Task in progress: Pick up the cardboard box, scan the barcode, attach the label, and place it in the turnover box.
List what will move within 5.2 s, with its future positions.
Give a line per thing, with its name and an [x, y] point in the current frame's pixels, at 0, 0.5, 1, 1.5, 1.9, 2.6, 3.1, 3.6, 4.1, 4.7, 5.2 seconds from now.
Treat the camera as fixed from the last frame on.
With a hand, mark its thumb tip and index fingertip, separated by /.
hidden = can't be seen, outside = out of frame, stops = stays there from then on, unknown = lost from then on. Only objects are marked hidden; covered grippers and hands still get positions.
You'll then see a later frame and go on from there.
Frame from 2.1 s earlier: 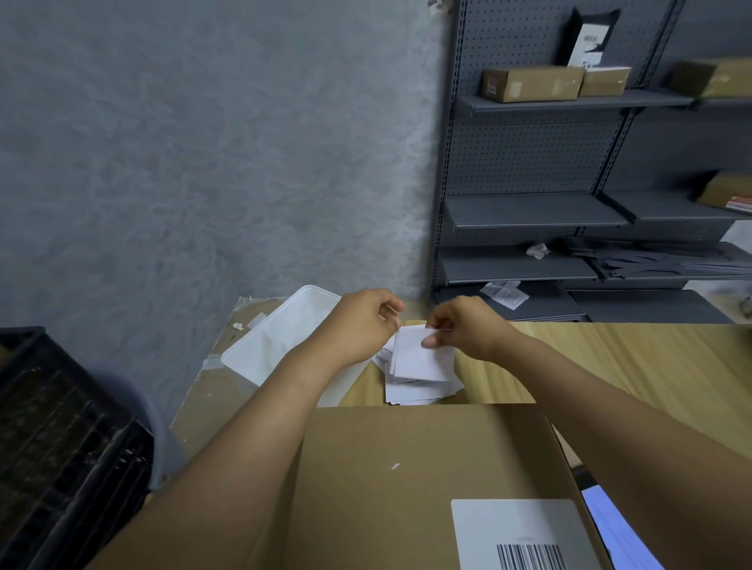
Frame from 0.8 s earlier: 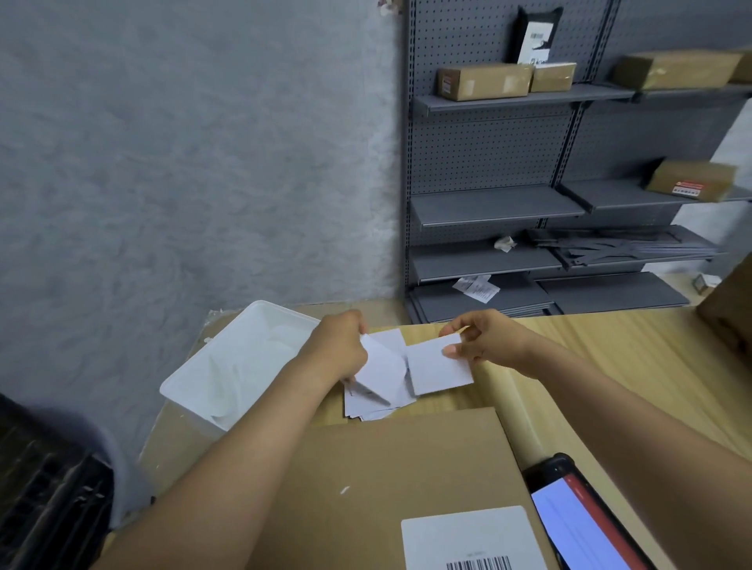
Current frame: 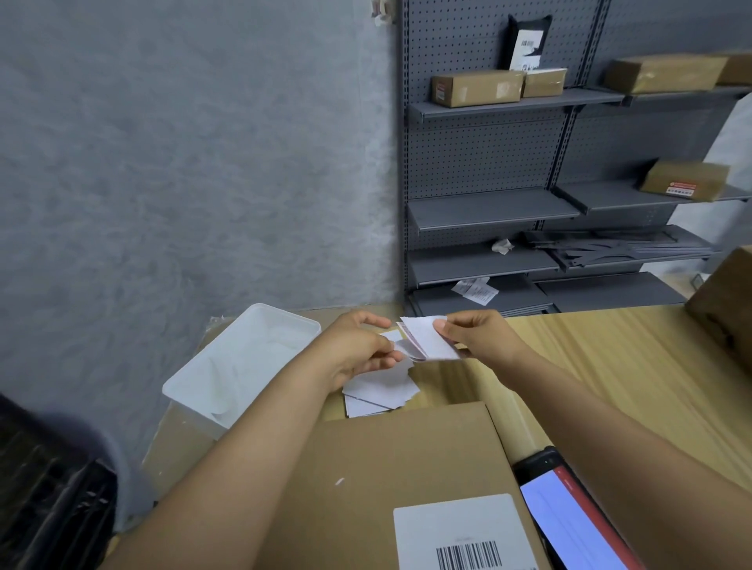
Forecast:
white sticker label with red stamp: [431, 337] [428, 349] [412, 350] [430, 337] [420, 299] [405, 363] [435, 366] [391, 427] [394, 443] [415, 435] [401, 438]
white sticker label with red stamp: hidden hidden hidden hidden hidden hidden [271, 397] [267, 404] [276, 391] [324, 359] hidden
translucent label backing paper: hidden hidden hidden hidden hidden hidden [299, 340] [294, 342] [299, 331] [343, 311] [365, 369]
spare white label sheet with red stamp: hidden [390, 353] [370, 351] [364, 393] [362, 400] [362, 400] [362, 400] [362, 400] [362, 400] [362, 400] hidden
left hand: [386, 348]/[390, 327] [401, 311]/[409, 341] [389, 331]/[385, 335] [382, 348]/[360, 333] [375, 287]/[381, 344] [400, 355]/[419, 340] [244, 387]/[268, 365] [239, 395]/[261, 375] [250, 378]/[268, 359] [295, 343]/[307, 327] [402, 427]/[406, 401]
right hand: [436, 323]/[432, 335] [436, 301]/[439, 318] [423, 339]/[436, 337] [445, 323]/[453, 329] [447, 303]/[455, 296] [437, 335]/[436, 342] [455, 357]/[454, 361] [415, 438]/[409, 433] [390, 467]/[408, 445] [415, 380]/[407, 381] [409, 430]/[389, 410]

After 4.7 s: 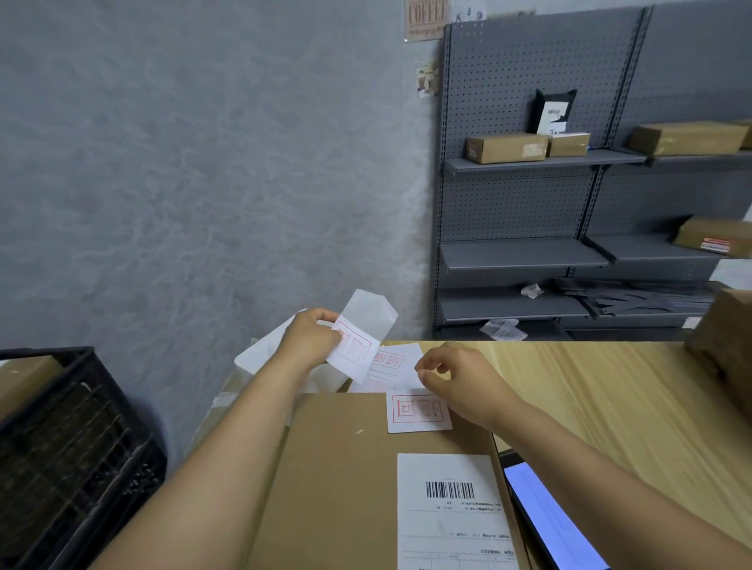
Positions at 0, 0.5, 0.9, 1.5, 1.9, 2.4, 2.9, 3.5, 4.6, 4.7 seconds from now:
flat brown cardboard box: [382, 488] [382, 488] [382, 488] [372, 500] [122, 568] outside outside outside hidden hidden
translucent label backing paper: [370, 315] [384, 366] [384, 366] hidden hidden hidden hidden hidden hidden hidden
left hand: [332, 334]/[343, 322] [408, 401]/[414, 385] [362, 425]/[362, 399] [241, 522]/[232, 528] outside outside outside outside [350, 505]/[382, 445] [420, 479]/[446, 422]
right hand: [421, 368]/[415, 369] [413, 404]/[399, 391] [441, 420]/[434, 399] [442, 505]/[471, 513] outside/[198, 554] outside outside outside outside/[505, 557] outside/[593, 542]

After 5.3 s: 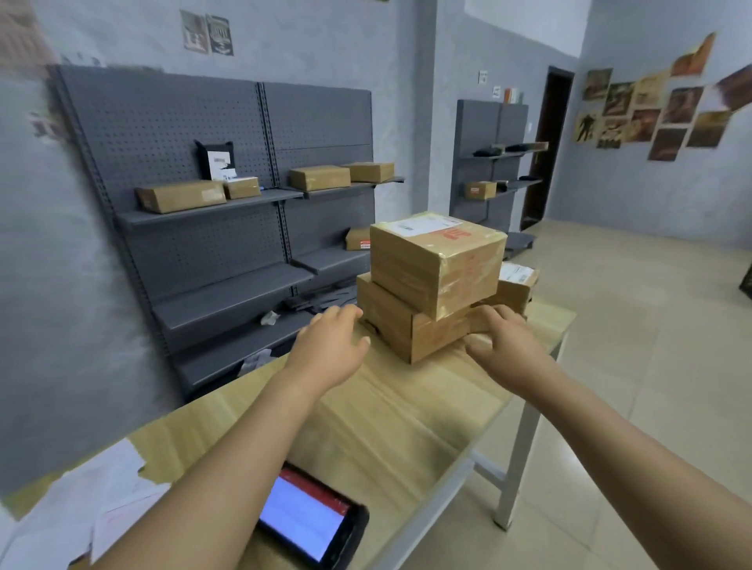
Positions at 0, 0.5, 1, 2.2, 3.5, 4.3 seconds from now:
taped cardboard box with red EUP print: [436, 262] [449, 260] [426, 256] outside outside outside
black handheld barcode scanner: [303, 515] [303, 515] [303, 515] [303, 515] [229, 444] [213, 548]
left hand: [368, 334]/[360, 309] [419, 242]/[398, 259] [401, 255]/[392, 268] outside outside outside
right hand: [465, 337]/[467, 311] [498, 230]/[504, 237] [463, 229]/[462, 232] outside/[215, 559] [200, 501]/[231, 413] outside/[214, 500]

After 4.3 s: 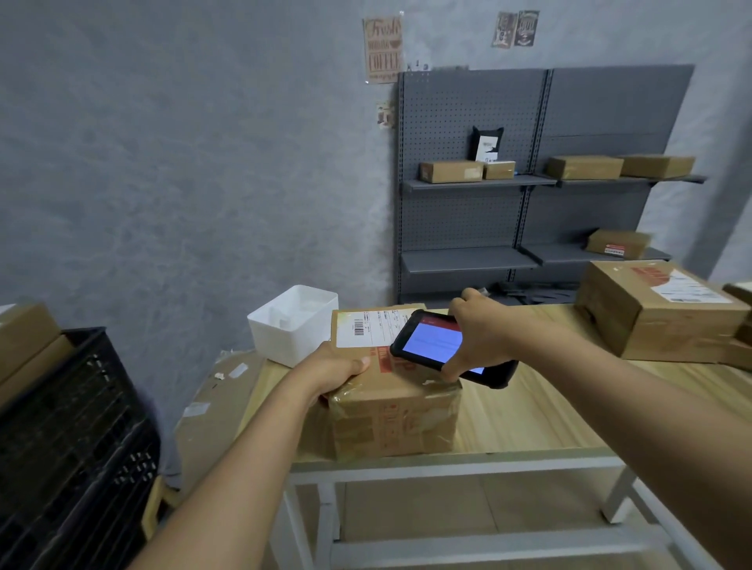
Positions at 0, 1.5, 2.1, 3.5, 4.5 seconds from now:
black handheld barcode scanner: [449, 348] [444, 335] [456, 337] [509, 383] [492, 402]
left hand: [368, 355]/[360, 351] [366, 354]/[355, 350] [364, 353]/[353, 350] [375, 363]/[346, 338] [342, 299]/[343, 304]
right hand: [440, 377]/[455, 327] [436, 362]/[458, 320] [447, 367]/[462, 326] [488, 393]/[520, 371] [434, 317]/[433, 317]

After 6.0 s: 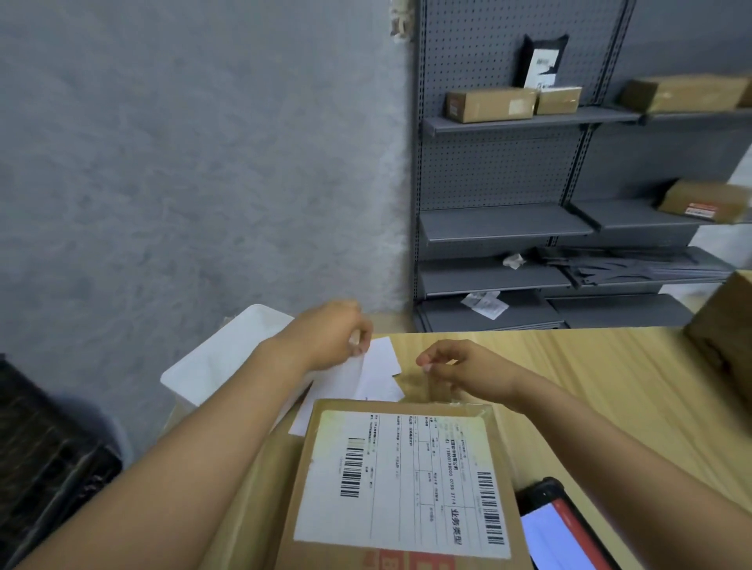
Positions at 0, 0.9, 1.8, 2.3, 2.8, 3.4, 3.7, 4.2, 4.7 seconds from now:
white sticker label with red stamp: [341, 378] [410, 316] [375, 305] [423, 323] [406, 333] [388, 370] [400, 432] [408, 452] outside
translucent label backing paper: [344, 367] [393, 278] [336, 308] [225, 326] hidden hidden hidden hidden hidden
left hand: [357, 346]/[364, 350] [433, 292]/[416, 292] [341, 300]/[340, 302] [230, 320]/[211, 319] [338, 279]/[338, 315] [344, 470]/[331, 427] outside/[308, 512] outside/[373, 558] outside/[286, 526]
right hand: [425, 367]/[419, 368] [432, 312]/[458, 312] [405, 349]/[411, 349] [439, 325]/[451, 329] [407, 337]/[421, 335] [423, 455]/[427, 407] [410, 562]/[413, 508] outside outside/[498, 535]

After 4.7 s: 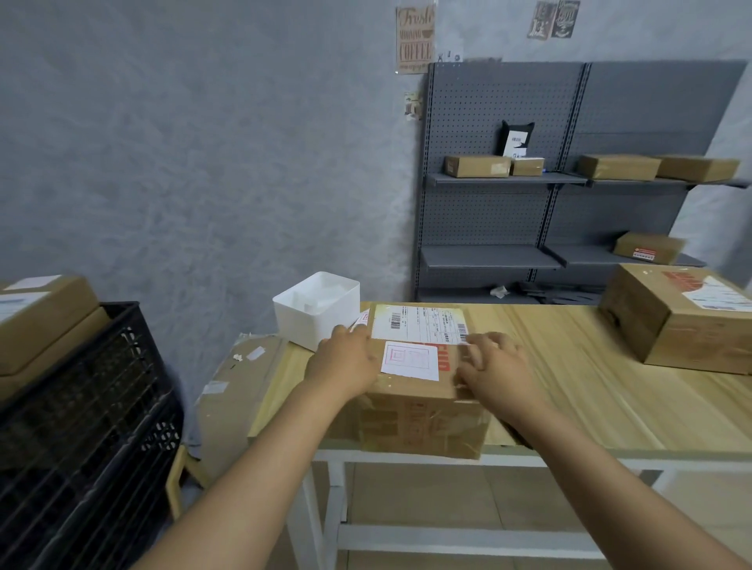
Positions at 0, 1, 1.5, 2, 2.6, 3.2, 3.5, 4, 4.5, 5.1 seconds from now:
taped cardboard box with red EUP print: [421, 376] [140, 323] outside outside outside outside outside hidden hidden hidden
cardboard box with red print and torn shipping label: [679, 314] [679, 314] [679, 314] [679, 314] [679, 314] [679, 314] [679, 314] [679, 314] [679, 314] [699, 305]
left hand: [372, 347]/[367, 332] outside/[11, 338] outside outside outside outside [76, 325]/[84, 312] [392, 324]/[400, 303] [583, 308]/[587, 294] [669, 291]/[636, 288]
right hand: [462, 360]/[465, 334] [173, 307]/[183, 308] outside outside outside outside [120, 338]/[120, 322] [449, 350]/[450, 323] [648, 345]/[652, 326] outside

